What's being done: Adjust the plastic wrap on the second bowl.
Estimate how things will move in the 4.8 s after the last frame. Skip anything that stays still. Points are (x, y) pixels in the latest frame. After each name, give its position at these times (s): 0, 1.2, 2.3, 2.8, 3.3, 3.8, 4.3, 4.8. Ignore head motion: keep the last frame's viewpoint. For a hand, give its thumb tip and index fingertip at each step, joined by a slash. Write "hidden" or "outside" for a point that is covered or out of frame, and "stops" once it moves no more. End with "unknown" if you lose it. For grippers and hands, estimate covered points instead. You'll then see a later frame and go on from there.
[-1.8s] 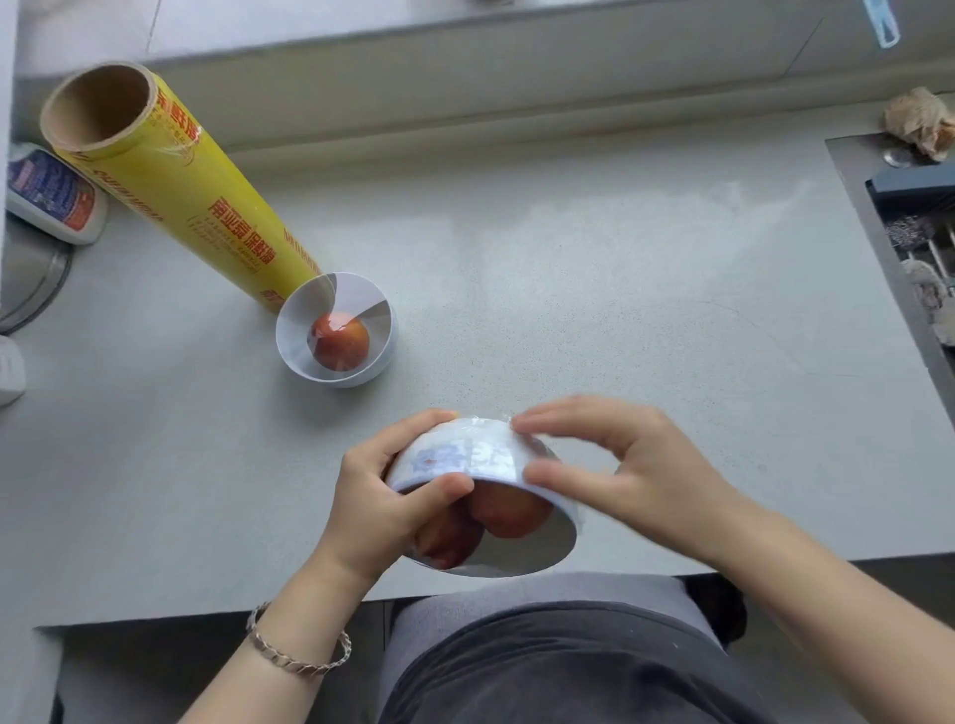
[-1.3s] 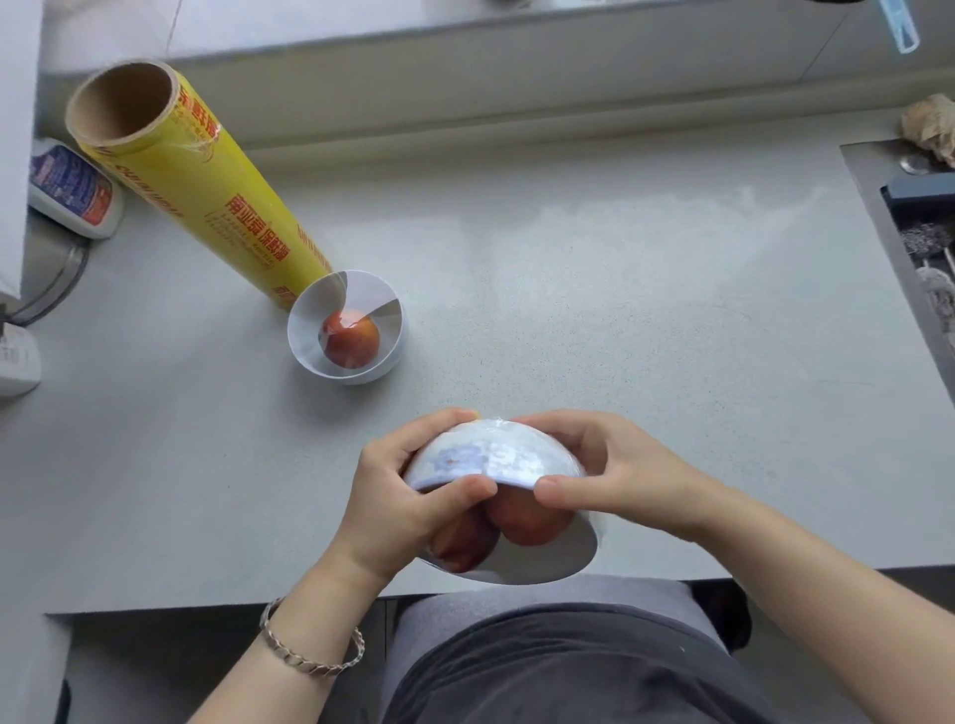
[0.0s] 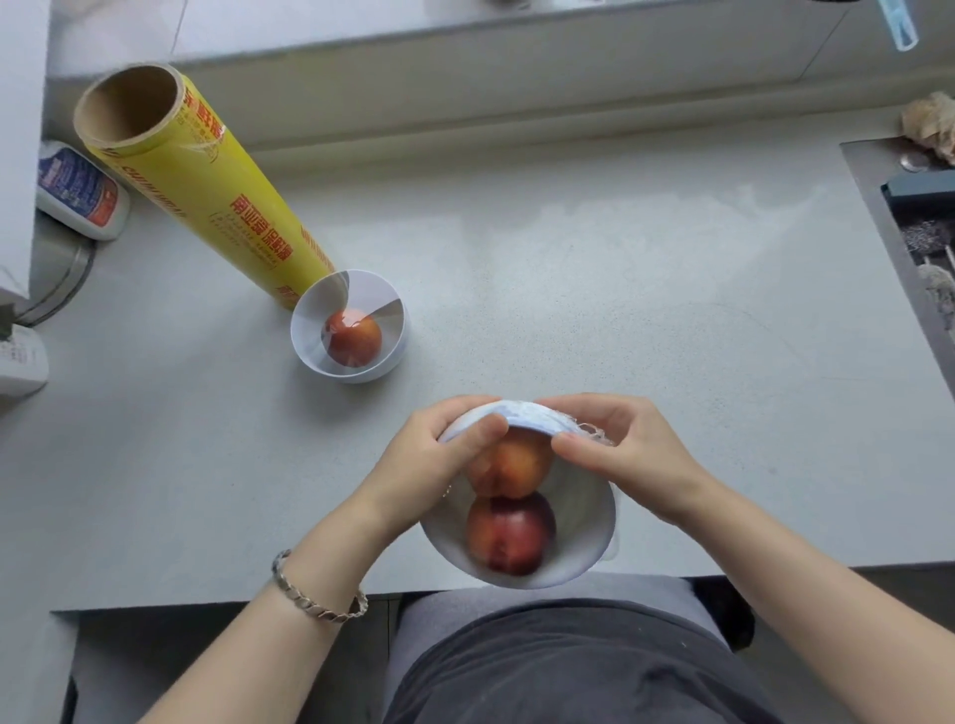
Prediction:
plastic-wrapped white and blue bowl with two nectarines: (516, 496) (503, 508) (502, 515) (500, 507) (509, 482) (505, 491) (510, 513) (508, 520)
left hand: (512, 420)/(521, 407) (502, 464)/(496, 427) (494, 486)/(488, 437) (468, 447)/(472, 434) (473, 408)/(498, 386) (492, 454)/(490, 419) (508, 490)/(500, 444) (507, 500)/(499, 448)
right hand: (546, 445)/(523, 410) (501, 395)/(546, 444) (537, 390)/(523, 417) (542, 416)/(492, 431) (541, 443)/(522, 399) (521, 406)/(524, 423) (514, 381)/(531, 432) (556, 410)/(574, 424)

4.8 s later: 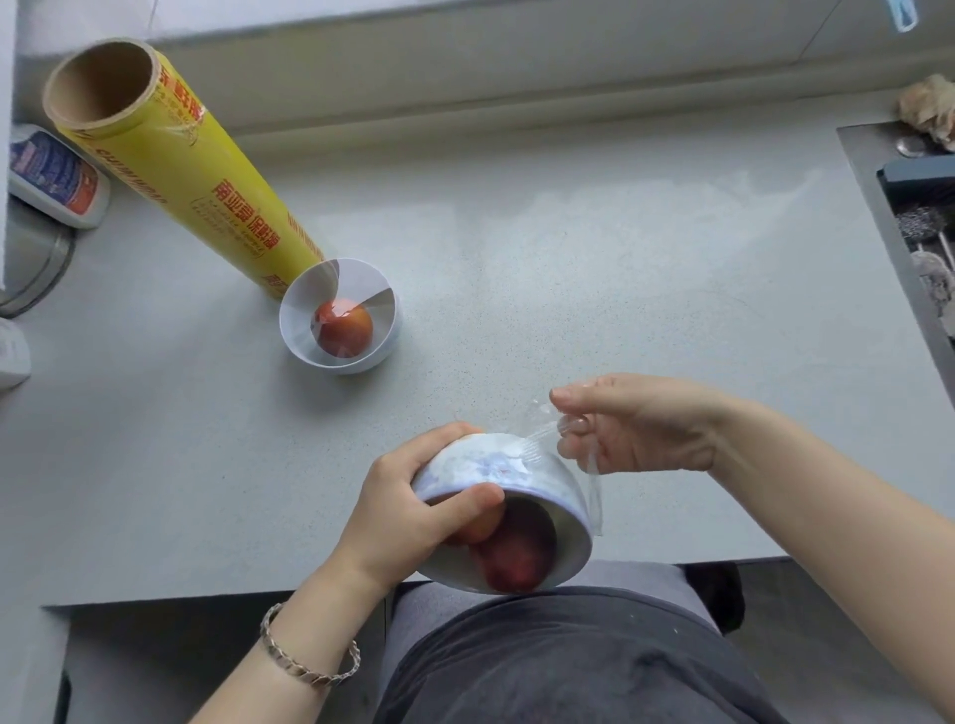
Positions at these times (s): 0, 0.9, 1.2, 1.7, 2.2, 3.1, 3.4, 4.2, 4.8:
plastic-wrapped white and blue bowl with two nectarines: (501, 512) (505, 493) (494, 486) (489, 475) (500, 487) (498, 466) (512, 444) (502, 481) (495, 499)
left hand: (500, 492)/(492, 439) (496, 474)/(496, 408) (483, 488)/(485, 402) (476, 456)/(475, 402) (486, 467)/(474, 408) (475, 425)/(462, 387) (443, 373)/(478, 382) (493, 427)/(491, 401) (492, 451)/(482, 417)
right hand: (550, 401)/(568, 415) (539, 360)/(535, 377) (521, 394)/(522, 412) (513, 481)/(502, 402) (531, 497)/(491, 449) (527, 422)/(485, 387) (564, 424)/(531, 397) (525, 404)/(524, 424) (547, 421)/(585, 447)

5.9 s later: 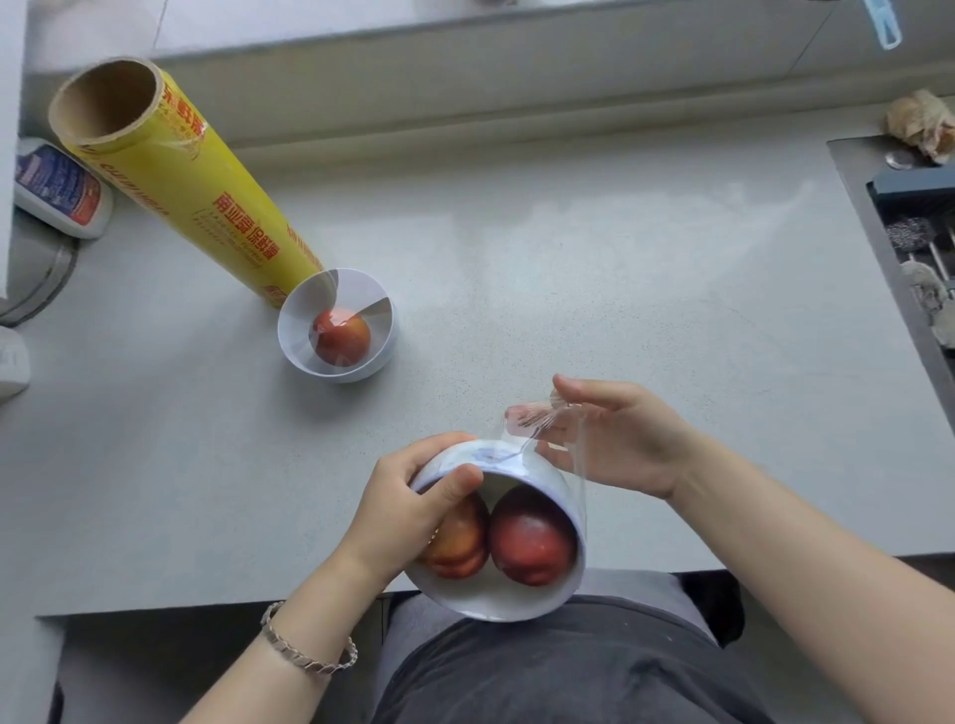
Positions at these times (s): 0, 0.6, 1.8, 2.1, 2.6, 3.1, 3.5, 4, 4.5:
plastic-wrapped white and blue bowl with two nectarines: (494, 530) (497, 521) (491, 491) (486, 477) (484, 476) (489, 498) (494, 525) (494, 518) (500, 520)
left hand: (486, 468)/(487, 442) (481, 465)/(486, 435) (473, 454)/(472, 408) (466, 439)/(464, 398) (487, 460)/(486, 397) (510, 497)/(500, 419) (522, 526)/(507, 444) (510, 509)/(500, 446) (519, 509)/(514, 429)
right hand: (559, 389)/(549, 411) (536, 408)/(535, 412) (519, 502)/(481, 431) (539, 417)/(502, 390) (525, 404)/(504, 420) (511, 434)/(529, 451) (516, 459)/(536, 479) (516, 448)/(520, 457) (529, 452)/(545, 471)

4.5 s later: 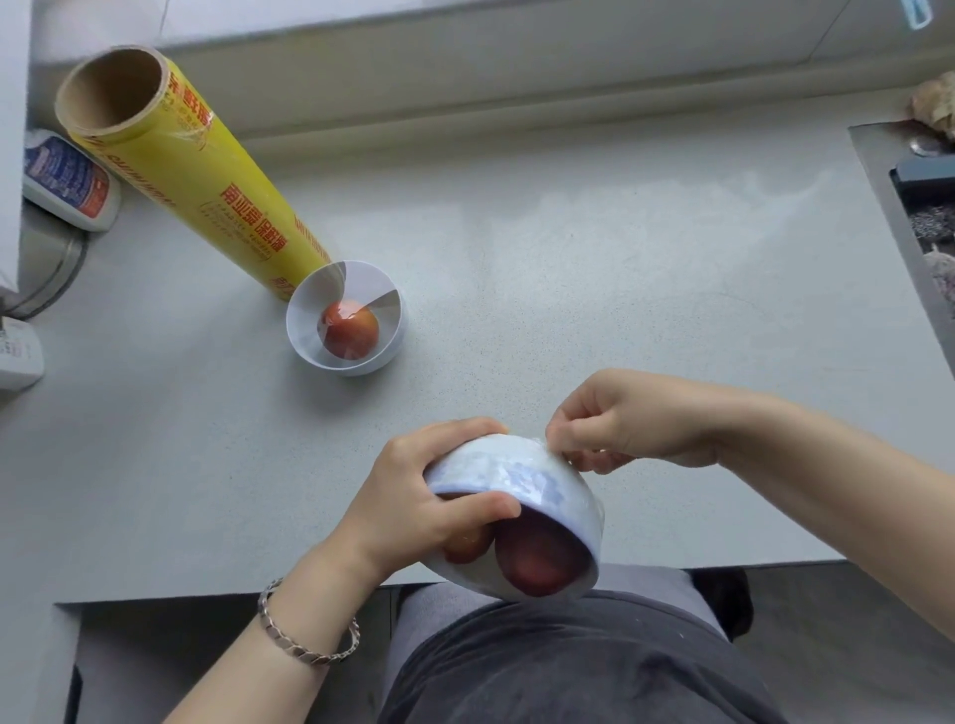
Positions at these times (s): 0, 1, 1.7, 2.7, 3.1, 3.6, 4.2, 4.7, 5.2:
plastic-wrapped white and blue bowl with two nectarines: (512, 518) (511, 497) (523, 475) (513, 525) (516, 525) (525, 515) (514, 516) (486, 467) (493, 477)
left hand: (531, 508)/(525, 425) (471, 423)/(492, 414) (521, 384)/(527, 392) (513, 467)/(510, 443) (518, 470)/(516, 442) (512, 455)/(515, 433) (496, 442)/(503, 433) (427, 398)/(461, 403) (430, 391)/(460, 418)
right hand: (540, 448)/(556, 468) (522, 456)/(488, 397) (549, 432)/(522, 392) (527, 410)/(543, 441) (508, 428)/(541, 449) (510, 394)/(529, 416) (480, 450)/(467, 413) (524, 413)/(486, 375) (529, 402)/(511, 439)

